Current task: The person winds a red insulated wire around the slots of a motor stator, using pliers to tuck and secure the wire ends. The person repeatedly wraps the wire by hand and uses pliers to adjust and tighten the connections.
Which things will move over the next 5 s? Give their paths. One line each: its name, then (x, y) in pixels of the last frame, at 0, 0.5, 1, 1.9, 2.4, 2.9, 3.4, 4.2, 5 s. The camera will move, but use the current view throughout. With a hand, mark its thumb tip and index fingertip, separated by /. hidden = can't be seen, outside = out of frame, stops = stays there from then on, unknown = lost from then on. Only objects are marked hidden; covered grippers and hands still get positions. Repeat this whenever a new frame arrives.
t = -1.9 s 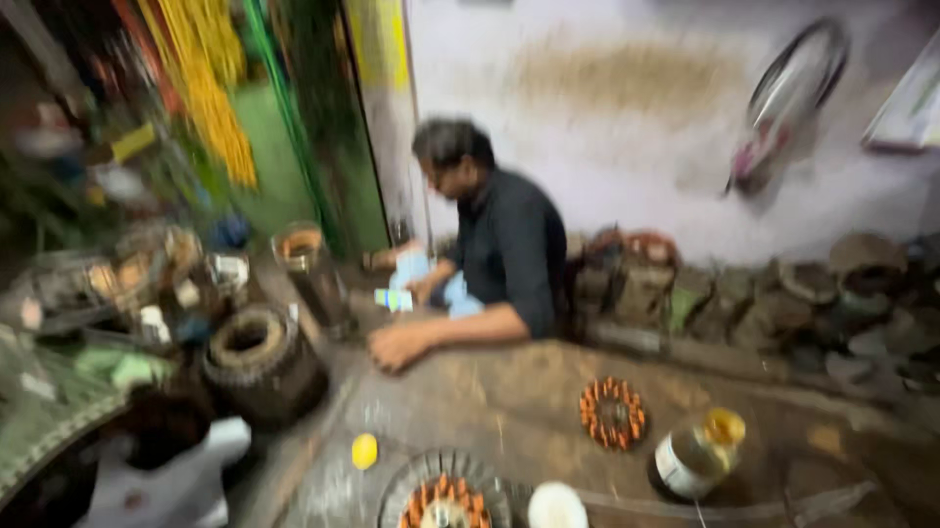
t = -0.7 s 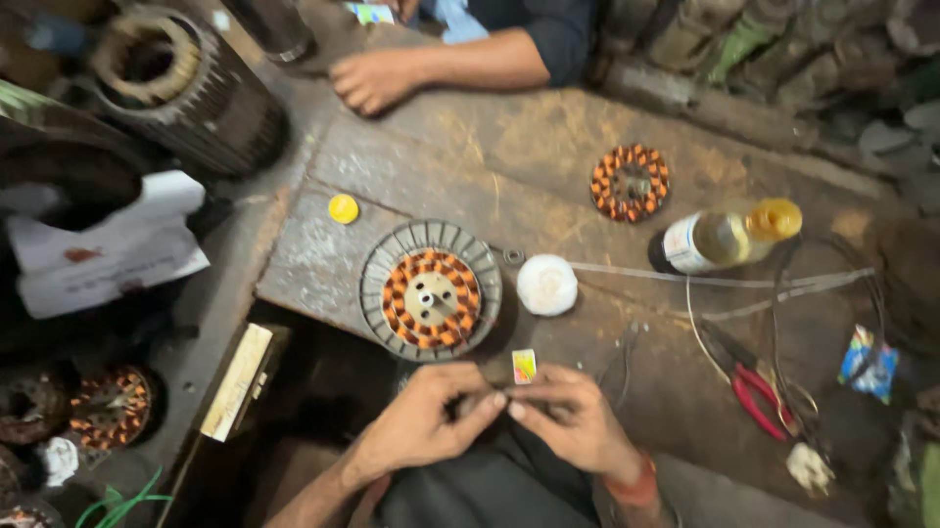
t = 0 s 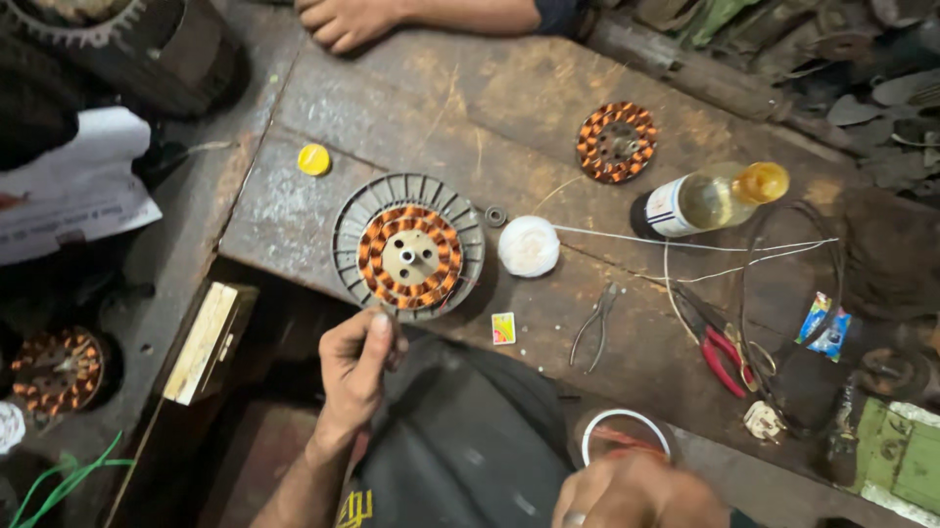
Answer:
copper-wound stator on grey ribbed spool: (408, 254) (408, 254) (408, 254) (408, 254) (408, 254) (408, 254) (408, 254) (392, 210) (374, 153)
thin black wire sleeve: hidden hidden hidden (567, 358) (511, 392) (486, 386) (430, 353) (453, 356) (379, 236)
left hand: (381, 320)/(401, 348) (375, 319)/(393, 345) (394, 328)/(401, 353) (549, 364)/(555, 344) (502, 405)/(491, 392) (487, 394)/(470, 385) (389, 306)/(370, 300) (380, 146)/(383, 148) (356, 223)/(374, 209)

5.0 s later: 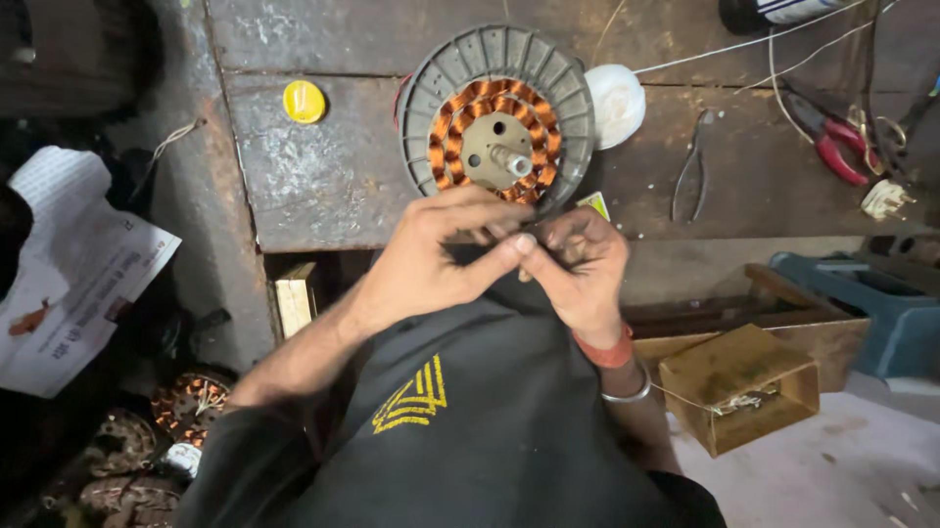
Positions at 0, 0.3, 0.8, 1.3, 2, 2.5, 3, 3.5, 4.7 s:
copper-wound stator on grey ribbed spool: (495, 139) (495, 139) (495, 139) (484, 122) (491, 113) (484, 111) stops
thin black wire sleeve: (526, 230) (532, 236) (554, 192) (526, 206) (527, 191) (529, 192) (525, 205) (506, 207) (516, 192)
left hand: (518, 250)/(524, 216) (512, 259)/(514, 243) (430, 224)/(434, 196) (502, 194)/(508, 170) (505, 195)/(514, 174) (505, 193)/(507, 178) (496, 186)/(503, 167) (499, 191)/(495, 177) (500, 190)/(510, 169)
right hand: (528, 248)/(550, 242) (550, 235)/(559, 222) (559, 200)/(556, 176) (533, 214)/(537, 207) (529, 199)/(531, 192) (538, 202)/(530, 199) (533, 207)/(533, 203) (512, 211)/(519, 203) (521, 187)/(528, 179)

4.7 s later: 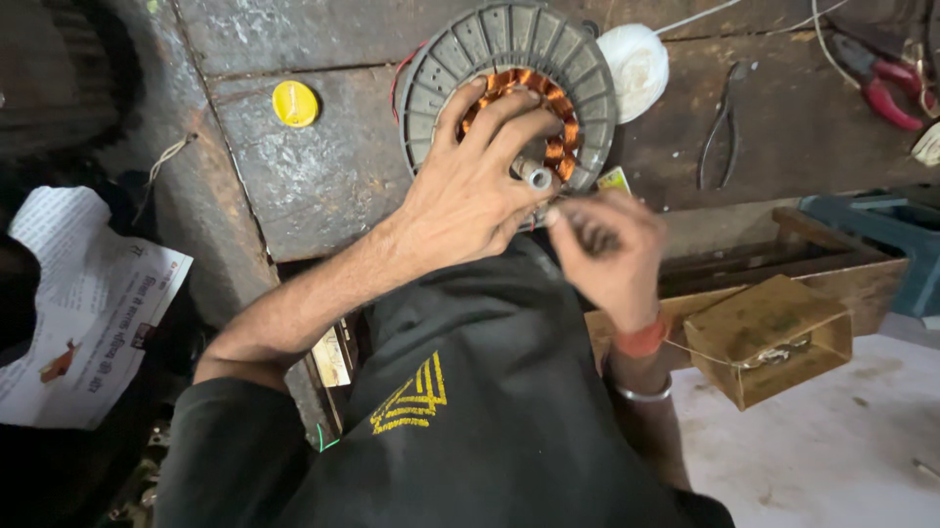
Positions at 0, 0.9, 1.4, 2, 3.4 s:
thin black wire sleeve: (551, 208) (552, 220) (554, 220) (557, 226) (560, 227)
right hand: (555, 203)/(563, 194) (549, 227)/(557, 215) (552, 222)/(559, 211) (553, 222)/(558, 214) (556, 228)/(563, 224)

